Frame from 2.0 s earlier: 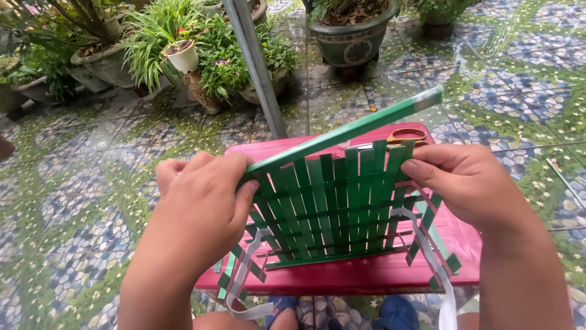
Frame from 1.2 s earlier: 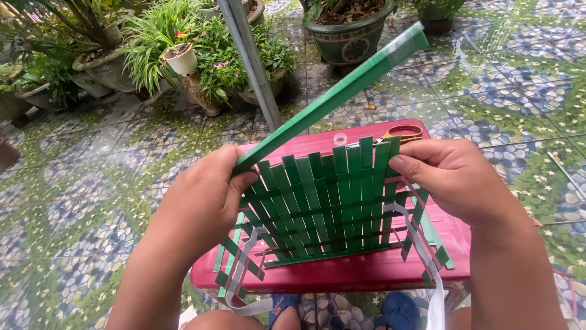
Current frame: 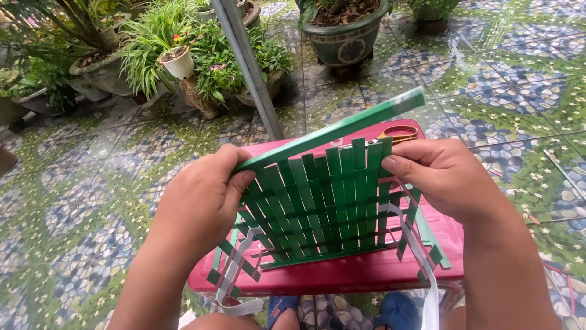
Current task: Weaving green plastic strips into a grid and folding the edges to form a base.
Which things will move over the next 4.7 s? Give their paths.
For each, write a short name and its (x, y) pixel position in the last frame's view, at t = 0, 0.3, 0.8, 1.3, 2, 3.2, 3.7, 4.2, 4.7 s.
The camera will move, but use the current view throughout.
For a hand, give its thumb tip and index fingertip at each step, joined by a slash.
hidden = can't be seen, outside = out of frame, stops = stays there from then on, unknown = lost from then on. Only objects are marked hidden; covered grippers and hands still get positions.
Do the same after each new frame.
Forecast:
woven green plastic strip panel: (317, 206) (317, 207) (317, 207) (320, 212) (324, 212) stops
folded green plastic edge strip: (291, 149) (287, 141) (287, 140) (295, 148) (301, 156) stops
left hand: (249, 175)/(246, 173) (246, 174)/(235, 184) (246, 173)/(241, 181) (252, 179)/(231, 191) (265, 181)/(249, 183) (282, 182)/(263, 184) (282, 181)/(262, 182) (279, 185)/(261, 182) (277, 183)/(265, 175)
right hand: (386, 162)/(384, 179) (386, 163)/(379, 174) (385, 163)/(376, 172) (412, 127)/(398, 110) (419, 118)/(419, 90) (417, 119)/(426, 82) (417, 120)/(430, 79) stops

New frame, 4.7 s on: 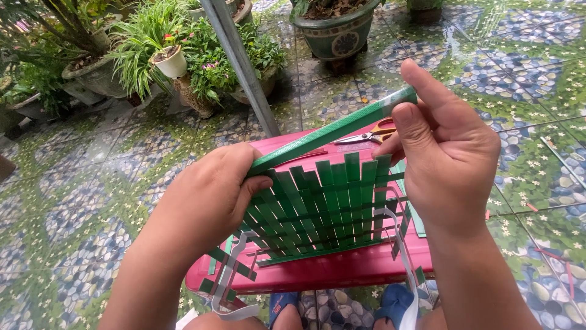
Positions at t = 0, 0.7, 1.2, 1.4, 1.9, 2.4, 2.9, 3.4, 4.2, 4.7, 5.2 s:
folded green plastic edge strip: (286, 153) (283, 156) (283, 157) (284, 156) (283, 155) (285, 157) (285, 158) (289, 157) (296, 157) (303, 153) (312, 152)
left hand: (264, 181)/(253, 173) (262, 177)/(244, 179) (285, 178)/(266, 170) (287, 175)/(260, 174) (287, 175)/(256, 175) (294, 172)/(272, 171) (295, 170)/(268, 175) (308, 170)/(280, 172) (312, 172)/(287, 168) (316, 167)/(293, 164) (329, 161)/(304, 160)
right hand: (399, 110)/(411, 68) (398, 112)/(401, 79) (396, 114)/(395, 84) (398, 114)/(397, 84) (396, 112)/(399, 79) (396, 115)/(390, 89) (394, 116)/(390, 92) (395, 117)/(390, 95) (398, 123)/(389, 109) stops

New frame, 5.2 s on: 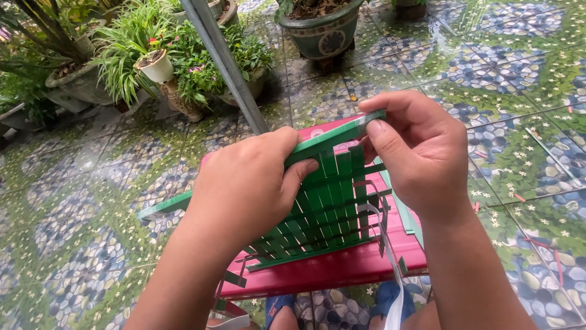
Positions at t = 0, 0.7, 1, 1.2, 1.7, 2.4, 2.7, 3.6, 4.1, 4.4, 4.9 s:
left hand: (309, 164)/(284, 164) (312, 162)/(300, 155) (314, 163)/(296, 160) (312, 167)/(300, 157) (305, 166)/(279, 168) (300, 166)/(276, 172) (298, 162)/(276, 174) (299, 170)/(277, 168) stops
right hand: (373, 124)/(363, 112) (370, 122)/(362, 107) (370, 126)/(361, 115) (371, 130)/(361, 122) (370, 132)/(360, 126) (370, 133)/(360, 126) (366, 125)/(358, 111) (364, 126)/(356, 117) (367, 122)/(357, 112) (366, 120)/(357, 110) (365, 115)/(357, 108)

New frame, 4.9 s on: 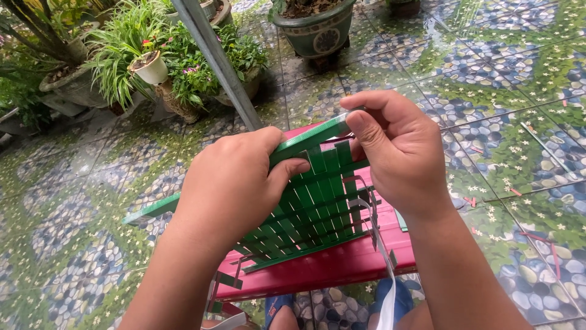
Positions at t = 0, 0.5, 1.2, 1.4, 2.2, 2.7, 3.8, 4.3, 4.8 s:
woven green plastic strip panel: (294, 207) (294, 207) (294, 207) (297, 208) (303, 209) (308, 208) (307, 208) (310, 210) (307, 222)
folded green plastic edge strip: (276, 153) (276, 153) (283, 151) (297, 148) (318, 140) (321, 135) (325, 136) (331, 135) (341, 140)
left hand: (301, 163)/(268, 168) (302, 164)/(272, 167) (302, 163)/(278, 162) (314, 162)/(287, 161) (320, 145)/(301, 154) (330, 145)/(307, 144) (327, 148)/(306, 148) (333, 146)/(313, 147) (332, 154)/(319, 152)
right hand: (353, 114)/(345, 106) (353, 111)/(345, 105) (354, 119)/(345, 113) (352, 121)/(344, 115) (332, 163)/(328, 129) (334, 160)/(331, 128) (341, 155)/(344, 148) (338, 155)/(332, 151) (338, 160)/(346, 154)

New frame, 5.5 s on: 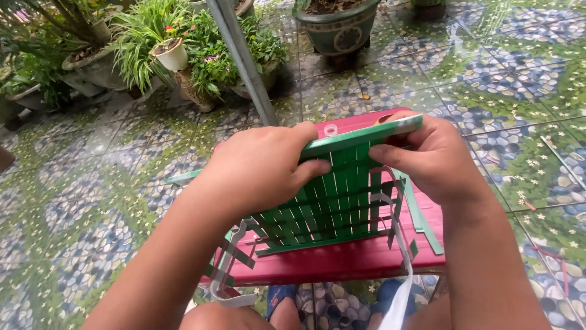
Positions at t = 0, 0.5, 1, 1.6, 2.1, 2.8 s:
woven green plastic strip panel: (309, 199) (289, 169) (285, 161) (283, 167) (290, 168) (300, 191)
folded green plastic edge strip: (311, 149) (264, 99) (194, 151) (199, 168) (207, 174) (232, 203)
left hand: (326, 165)/(305, 154) (258, 146)/(258, 133) (207, 163)/(207, 148) (203, 171)/(208, 155) (232, 172)/(224, 167) (222, 179)/(238, 160)
right hand: (373, 151)/(368, 141) (514, 92)/(484, 83) (359, 141)/(349, 124) (378, 152)/(369, 145) (380, 155)/(371, 157) (366, 154)/(362, 147)

